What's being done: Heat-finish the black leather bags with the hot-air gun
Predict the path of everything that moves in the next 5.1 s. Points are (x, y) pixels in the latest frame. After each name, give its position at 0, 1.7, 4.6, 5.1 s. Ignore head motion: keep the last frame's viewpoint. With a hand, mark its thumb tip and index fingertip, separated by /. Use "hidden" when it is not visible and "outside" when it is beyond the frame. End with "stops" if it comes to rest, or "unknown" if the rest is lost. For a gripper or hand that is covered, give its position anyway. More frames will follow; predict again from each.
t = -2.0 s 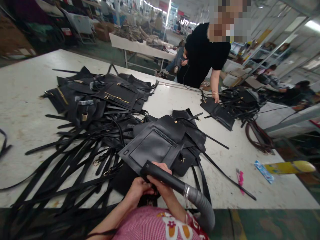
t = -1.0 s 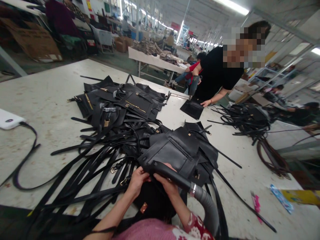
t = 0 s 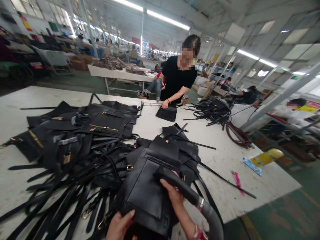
black hot-air gun with grey hose: (183, 188) (171, 157) (185, 187) (190, 178)
black leather bag with gold zipper: (146, 193) (151, 170) (155, 180) (151, 184)
left hand: (135, 208)/(134, 210) (146, 152)/(147, 148) (150, 172)/(151, 171) (143, 171)/(141, 169)
right hand: (162, 180)/(165, 174) (153, 149)/(156, 144) (166, 183)/(168, 173) (170, 171)/(173, 166)

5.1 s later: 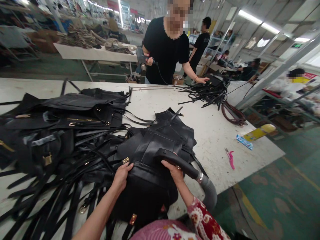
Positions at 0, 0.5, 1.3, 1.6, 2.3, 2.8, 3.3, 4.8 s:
black hot-air gun with grey hose: (183, 165) (164, 164) (185, 186) (189, 191) (185, 177) (192, 186) (181, 179) (181, 188)
black leather bag with gold zipper: (145, 173) (144, 176) (145, 171) (145, 171) (140, 166) (141, 168) (137, 168) (137, 168)
left hand: (135, 162)/(133, 161) (144, 173)/(142, 169) (131, 170)/(128, 167) (132, 171)/(129, 169) (128, 163)/(125, 160) (157, 192)/(157, 190) (148, 182)/(152, 188) (148, 189)/(149, 187)
right hand: (163, 161)/(165, 155) (145, 163)/(148, 154) (166, 182)/(167, 173) (167, 184)/(168, 175) (167, 172)/(168, 163) (173, 185)/(172, 176) (163, 183)/(163, 175) (162, 194)/(159, 184)

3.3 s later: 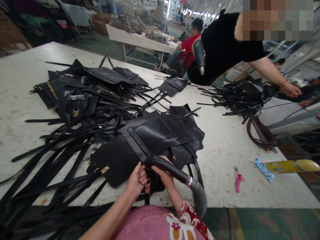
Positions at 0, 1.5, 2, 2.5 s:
black hot-air gun with grey hose: (173, 171) (169, 178) (168, 177) (168, 175)
left hand: (142, 161)/(144, 168) (140, 167)/(140, 166) (140, 164)/(137, 167) (137, 172)/(133, 177)
right hand: (154, 167)/(157, 160) (149, 175)/(150, 166) unknown

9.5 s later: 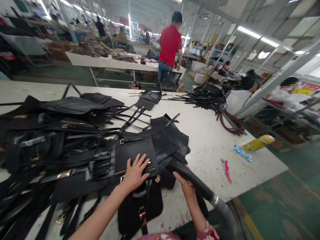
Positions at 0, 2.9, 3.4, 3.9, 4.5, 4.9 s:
black hot-air gun with grey hose: (195, 183) (135, 151) (125, 190) (120, 222) (145, 192) (141, 194)
black leather bag with gold zipper: (118, 167) (86, 186) (100, 183) (108, 183) (106, 180) (112, 173)
left hand: (146, 172)/(150, 160) (90, 196)/(94, 201) (92, 201)/(96, 205) (98, 200)/(101, 205) (99, 211)/(101, 202) (108, 191)/(106, 193)
right hand: (176, 173)/(179, 167) (117, 153)/(125, 148) (103, 196)/(107, 186) (97, 223)/(94, 216) (122, 191)/(126, 181) unknown

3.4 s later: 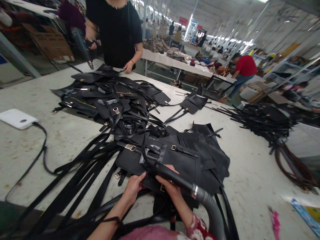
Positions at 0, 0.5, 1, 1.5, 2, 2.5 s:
black hot-air gun with grey hose: (176, 179) (175, 206) (198, 193) (197, 193) (196, 192) (194, 192)
black leather bag with gold zipper: (162, 163) (168, 166) (171, 163) (172, 159) (171, 161) (175, 160)
left hand: (147, 172)/(148, 177) (151, 174)/(153, 179) (156, 185)/(155, 177) (161, 172)/(157, 171) (163, 177)/(159, 178) (166, 178)/(161, 177)
right hand: (158, 174)/(161, 167) (156, 194)/(155, 187) (177, 179)/(179, 172) unknown

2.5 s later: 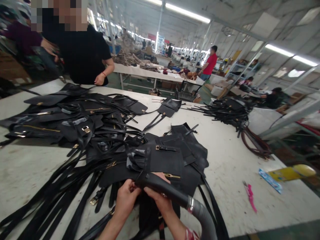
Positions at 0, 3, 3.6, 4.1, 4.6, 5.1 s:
black hot-air gun with grey hose: (169, 191) (208, 186) (194, 183) (193, 187) (220, 199) (204, 184)
black leather bag with gold zipper: (153, 167) (121, 113) stops
black leather bag with gold clasp: hidden (164, 154) (164, 158) (164, 156) (155, 161) (146, 166)
left hand: (143, 187)/(139, 188) (166, 180)/(171, 163) (161, 177)/(166, 168) (158, 175)/(164, 172) unknown
right hand: (147, 188)/(150, 179) (188, 175)/(191, 171) (176, 173)/(178, 168) (176, 181)/(176, 175) (201, 185)/(204, 181) (188, 172)/(191, 169)

